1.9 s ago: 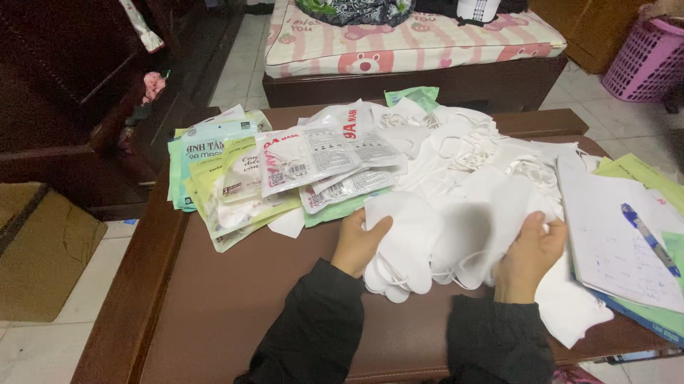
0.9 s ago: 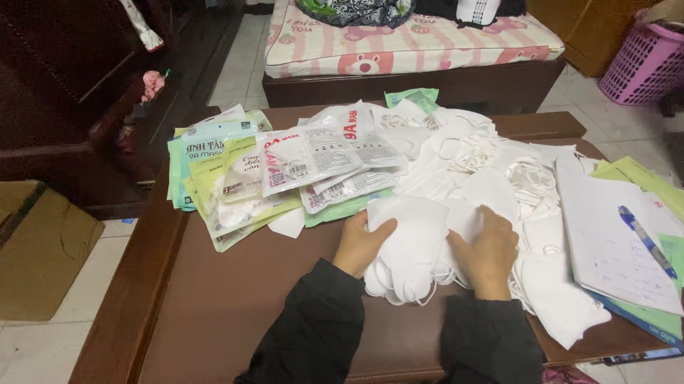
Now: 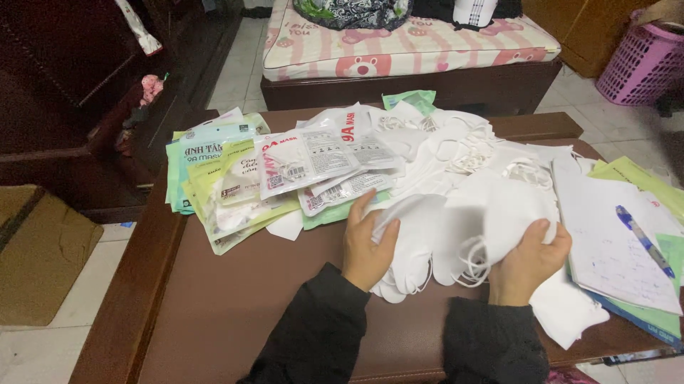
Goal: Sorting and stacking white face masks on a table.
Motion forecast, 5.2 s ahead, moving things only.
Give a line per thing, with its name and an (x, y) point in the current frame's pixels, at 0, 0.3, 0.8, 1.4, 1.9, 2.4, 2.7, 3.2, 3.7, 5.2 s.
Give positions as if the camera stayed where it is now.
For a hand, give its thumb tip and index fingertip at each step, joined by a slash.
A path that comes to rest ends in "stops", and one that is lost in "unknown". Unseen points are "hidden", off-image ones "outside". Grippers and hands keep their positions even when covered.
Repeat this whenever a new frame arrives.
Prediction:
stack of white face masks: (404, 247) (408, 251) (412, 246) (393, 237) (392, 240) (394, 239) (386, 238) (385, 241) (380, 235) (377, 232)
white face mask: (513, 222) (425, 232) (419, 235) hidden hidden hidden hidden hidden hidden hidden
white face mask: hidden hidden hidden (452, 237) (459, 246) (396, 230) hidden hidden hidden hidden
white face mask: hidden hidden hidden hidden hidden hidden hidden hidden (444, 239) (466, 198)
left hand: (393, 221)/(388, 207) (397, 217)/(394, 206) (411, 236)/(416, 225) (384, 219)/(385, 207) (393, 215)/(393, 212) (383, 221)/(366, 182) (376, 219)/(377, 213) (370, 221)/(372, 216) (361, 217)/(360, 213) (361, 209)/(361, 200)
right hand: (541, 221)/(548, 220) (461, 215)/(463, 211) (448, 216)/(461, 202) (452, 231)/(473, 214) (469, 229)/(487, 206) (436, 230)/(452, 216) (421, 243)/(430, 224) (427, 235)/(429, 230) (416, 245)/(420, 239) (499, 209)/(497, 209)

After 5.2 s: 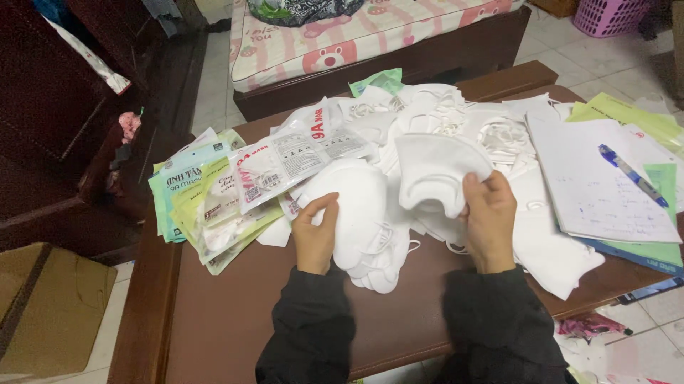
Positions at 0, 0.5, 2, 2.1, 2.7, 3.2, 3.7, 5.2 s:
stack of white face masks: (357, 222) (368, 224) (348, 216) (348, 216) (372, 222) (377, 226) (386, 222) (386, 230)
white face mask: (438, 171) (366, 203) hidden hidden hidden hidden hidden hidden
white face mask: hidden hidden hidden (455, 206) (451, 196) (387, 203) (385, 206) hidden
white face mask: hidden hidden hidden hidden hidden hidden (449, 215) (393, 220)
left hand: (337, 203)/(336, 194) (347, 205)/(337, 189) (311, 191)/(314, 188) (315, 193)/(316, 192) (350, 201)/(350, 203) (350, 201)/(352, 204) (367, 200)/(364, 199) (371, 211)/(337, 178)
right hand: (470, 175)/(470, 175) (441, 201)/(456, 183) (377, 244)/(398, 191) (375, 239)/(396, 195) (481, 184)/(485, 182) (419, 201)/(422, 197) (452, 207)/(474, 186) (406, 206)/(412, 198)

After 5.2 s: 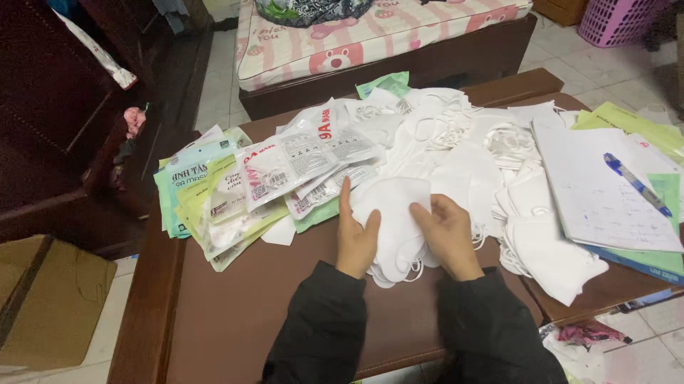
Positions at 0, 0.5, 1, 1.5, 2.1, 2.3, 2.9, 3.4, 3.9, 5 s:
stack of white face masks: (391, 231) (391, 231) (387, 227) (369, 221) (359, 216) (358, 216) (371, 225) (361, 217) stops
white face mask: hidden (444, 214) (460, 193) (363, 200) hidden hidden hidden hidden hidden hidden
white face mask: hidden hidden hidden hidden hidden (415, 229) (403, 215) (370, 209) (360, 205) hidden
white face mask: hidden hidden hidden hidden hidden hidden hidden hidden (447, 199) (353, 215)
left hand: (377, 212)/(344, 178) (372, 216)/(384, 205) (364, 206)/(367, 197) (345, 204)/(321, 179) (331, 201)/(329, 191) (329, 201)/(326, 192) (345, 197)/(349, 192) (332, 202)/(331, 190) (327, 199)/(325, 189) (333, 198)/(330, 192)
right hand: (410, 208)/(417, 200) (453, 199)/(469, 186) (494, 181)/(496, 184) (419, 201)/(429, 192) (393, 222)/(405, 199) (399, 231)/(404, 216) (445, 195)/(444, 188) (405, 223)/(412, 197) (480, 179)/(482, 177) (442, 202)/(445, 187)

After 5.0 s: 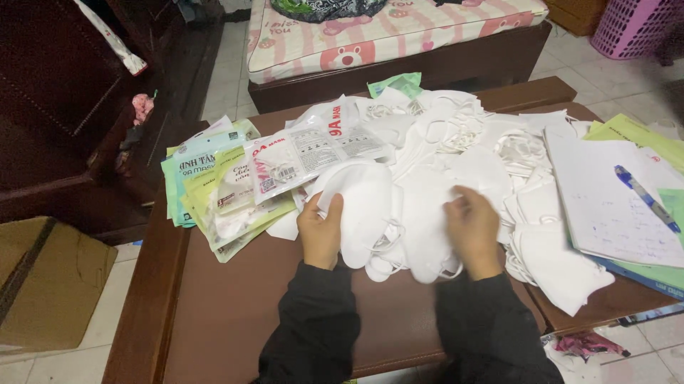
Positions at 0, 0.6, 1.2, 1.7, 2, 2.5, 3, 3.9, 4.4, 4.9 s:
stack of white face masks: (367, 217) (376, 220) (389, 225) (388, 227) (389, 228) (391, 228) (395, 238) (388, 233) (399, 240) (395, 234)
white face mask: (433, 229) (446, 201) (411, 220) (405, 216) (419, 216) (414, 220) (429, 223) (458, 212) (401, 228) hidden
left hand: (342, 195)/(339, 189) (349, 205)/(356, 194) (367, 199)/(373, 195) (361, 204)/(366, 206) (372, 202)/(371, 203) (360, 200)/(368, 201) (382, 210)/(385, 213) (360, 202)/(371, 208) (390, 213)/(357, 176) (386, 217)/(385, 206)
right hand: (450, 205)/(454, 190) (470, 193)/(479, 191) (434, 201)/(436, 193) (439, 199)/(442, 194) (457, 194)/(459, 191) (450, 194)/(452, 191) (447, 191)/(455, 194) (468, 187)/(479, 181) (412, 211)/(431, 178) (454, 188)/(470, 172)

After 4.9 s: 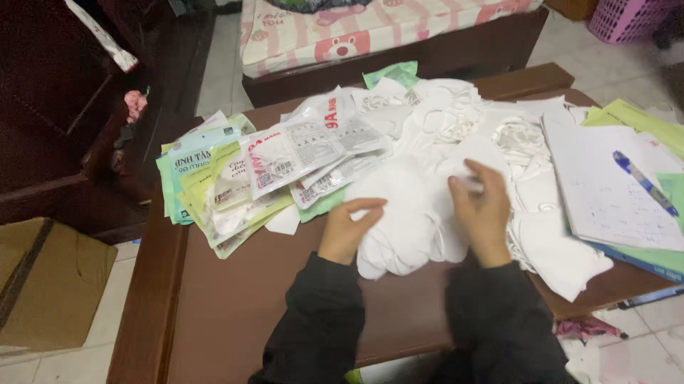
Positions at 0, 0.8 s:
stack of white face masks: (393, 227) (369, 226)
left hand: (384, 210)/(383, 199) (358, 210)/(359, 208)
right hand: (452, 179)/(468, 162) (486, 184)/(497, 182)

